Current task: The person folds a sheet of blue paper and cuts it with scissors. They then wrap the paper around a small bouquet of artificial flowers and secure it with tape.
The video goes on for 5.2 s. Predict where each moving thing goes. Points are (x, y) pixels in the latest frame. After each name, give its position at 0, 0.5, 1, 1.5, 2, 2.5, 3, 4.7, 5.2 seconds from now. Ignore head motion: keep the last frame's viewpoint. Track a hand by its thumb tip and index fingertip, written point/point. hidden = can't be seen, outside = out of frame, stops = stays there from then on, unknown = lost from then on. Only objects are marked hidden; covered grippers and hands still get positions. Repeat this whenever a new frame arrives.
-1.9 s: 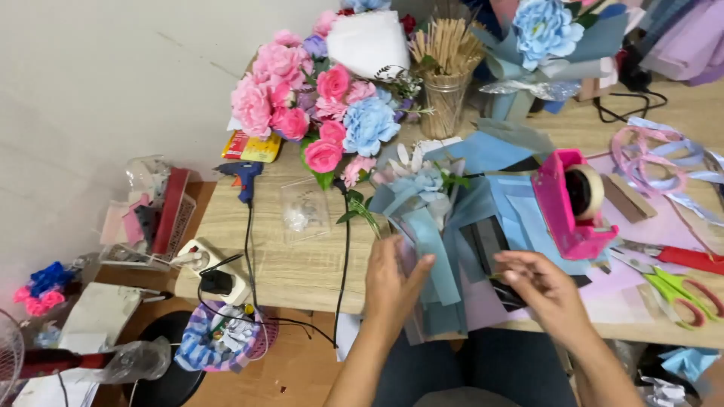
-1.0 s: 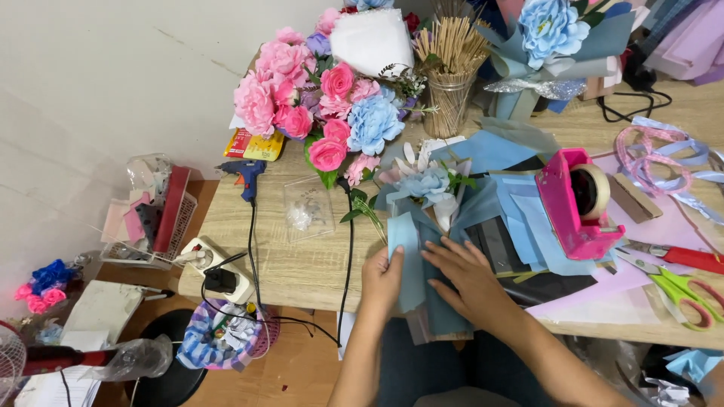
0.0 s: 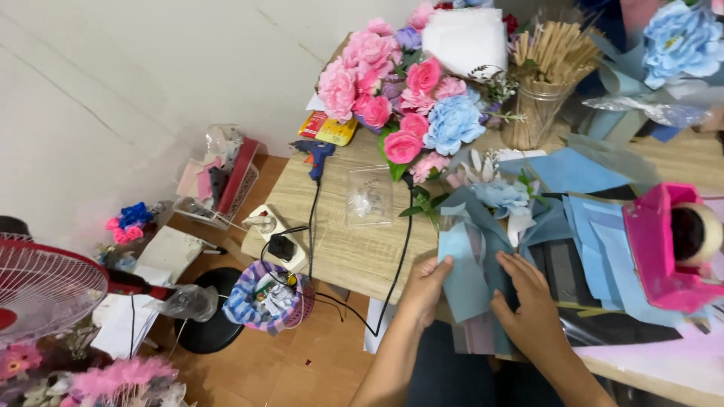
light blue paper sheet with translucent layer: (463, 271) (465, 273) (431, 264) (473, 265) (556, 310) (574, 339) (564, 347) (577, 322) (592, 302)
left hand: (451, 257)/(459, 264) (450, 257)/(457, 266) (415, 252)/(428, 253) (449, 260)/(469, 231) (543, 343)/(513, 287) (536, 343)/(548, 337) (528, 348)/(535, 337) (376, 213)/(365, 191) (408, 220)/(384, 190)
right hand: (494, 289)/(496, 254) (506, 288)/(500, 262) (521, 290)/(509, 266) (545, 322)/(533, 256) (593, 325)/(586, 314) (626, 329)/(591, 318) (634, 340)/(596, 329) (654, 358)/(649, 339) (662, 323)/(670, 313)

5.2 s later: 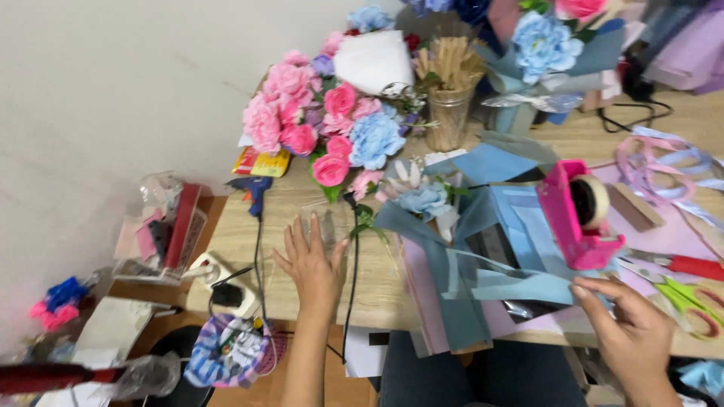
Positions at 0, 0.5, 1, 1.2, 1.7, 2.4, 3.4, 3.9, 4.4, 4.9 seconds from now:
light blue paper sheet with translucent layer: (520, 285) (524, 286) (514, 312) (517, 324) (539, 312) (608, 248) (543, 250) (518, 246) stops
pink tape dispenser: (578, 214) (578, 214) (578, 214) (578, 214) (578, 214) (578, 214) (563, 223) (558, 221) stops
left hand: (346, 243)/(318, 218) (485, 299)/(467, 277) (485, 330)/(485, 329) (496, 360)/(397, 273) (487, 314)/(487, 305) (548, 222)/(550, 220) (533, 238)/(503, 214) (449, 277)/(438, 252) (451, 290)/(432, 248) (451, 288)/(435, 249)
right hand: (576, 291)/(580, 280) (574, 292)/(590, 285) (533, 340)/(529, 316) (564, 345)/(557, 334) (559, 310)/(553, 297) (617, 241)/(657, 198) (562, 256)/(594, 219) (517, 268)/(516, 254) (447, 274)/(441, 259) (523, 261)/(522, 254)

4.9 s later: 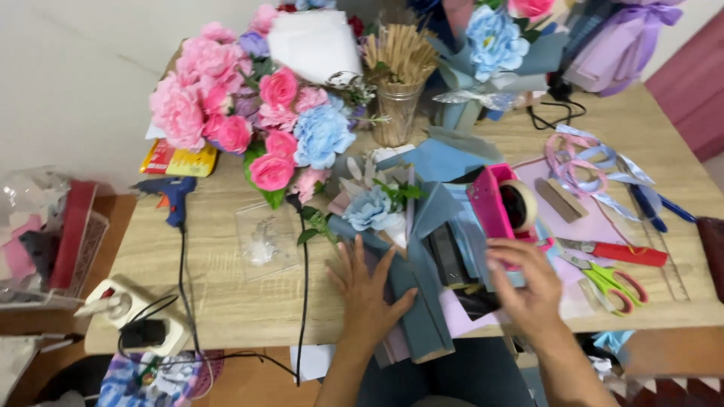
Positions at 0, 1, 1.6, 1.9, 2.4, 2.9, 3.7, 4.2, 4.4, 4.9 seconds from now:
green-handled scissors: (600, 277) (600, 275) (665, 312) (548, 348) (480, 367) (458, 351) (448, 339) (446, 334) stops
right hand: (489, 261)/(488, 254) (623, 300)/(613, 284) (631, 362)/(623, 345) (565, 383)/(533, 377) (512, 392)/(477, 394) (478, 368)/(457, 395) (459, 357)/(447, 369) (456, 352)/(450, 363) stops

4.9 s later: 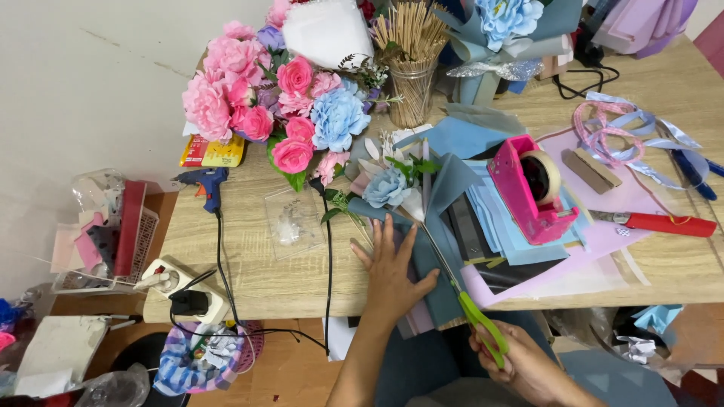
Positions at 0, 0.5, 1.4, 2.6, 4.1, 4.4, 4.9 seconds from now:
small blue flower bouquet in wrapping paper: (414, 234) (414, 235) (422, 234) (443, 227) (425, 227) (427, 226) (429, 231)
green-handled scissors: (467, 303) (465, 301) (591, 280) (667, 221) (669, 229) stops
left hand: (436, 272)/(418, 224) (437, 271)/(418, 224) (434, 265)/(416, 226) (420, 207)/(432, 199) (420, 215)/(411, 211) (423, 220)/(413, 211) (424, 210)/(414, 208)
right hand: (476, 320)/(475, 336) (474, 319)/(475, 332) (593, 313)/(577, 309) (635, 240)/(643, 232) (433, 224)/(438, 203) (435, 227)/(440, 205) (435, 216)/(437, 211)

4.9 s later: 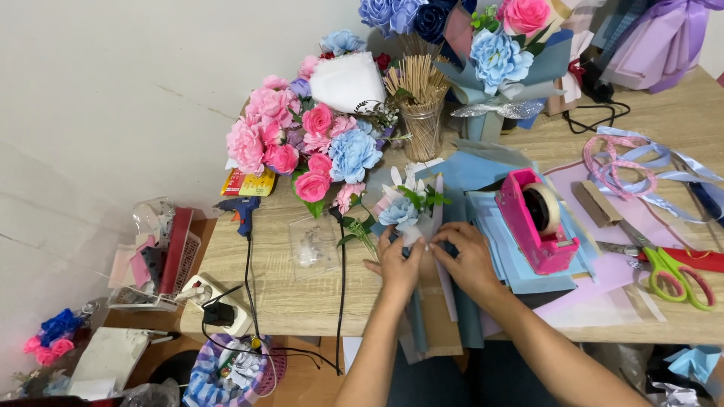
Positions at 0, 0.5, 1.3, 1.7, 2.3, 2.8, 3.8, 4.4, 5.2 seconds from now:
small white tissue paper piece: (413, 235) (412, 232) (412, 231) (410, 228) hidden hidden (424, 242) (417, 257) (417, 257)
left hand: (424, 240)/(416, 239) (423, 238)/(414, 239) (421, 239)/(408, 234) (418, 239)/(406, 232) (416, 236)/(405, 234) (425, 237)/(420, 239) (438, 237)/(421, 225) (423, 285)/(422, 283) (312, 252)/(293, 242)
right hand: (431, 246)/(434, 241) (431, 258)/(434, 256) (449, 262)/(445, 261) (456, 256)/(451, 255) (463, 253)/(462, 253) (456, 255)/(454, 252) (489, 267)/(478, 271) (468, 303)/(453, 278) (516, 291)/(504, 274)

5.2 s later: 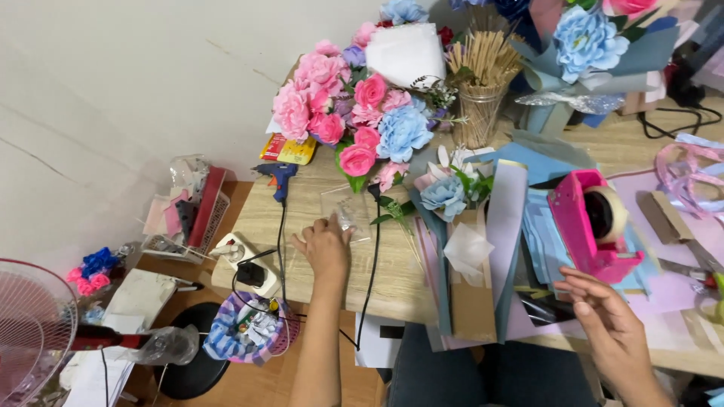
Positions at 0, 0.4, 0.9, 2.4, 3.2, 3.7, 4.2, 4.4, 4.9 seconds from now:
small blue flower bouquet in wrapping paper: (467, 249) (467, 249) (469, 251) (463, 231) (461, 251) (467, 253) (473, 249) (473, 249) (480, 250)
left hand: (352, 229)/(334, 215) (373, 226)/(352, 210) (445, 271)/(439, 249) (421, 244)/(426, 238) (435, 261)/(433, 247) (452, 262)/(448, 254) (477, 264)/(476, 262) (479, 260)/(478, 263) (366, 228)/(367, 229)
right hand: (578, 301)/(566, 281) (501, 299)/(500, 276) (479, 258)/(487, 219) (504, 142)/(507, 131) (457, 293)/(453, 260) (470, 294)/(477, 265) (471, 283)/(482, 267) (480, 273)/(489, 274) (512, 271)/(510, 268)

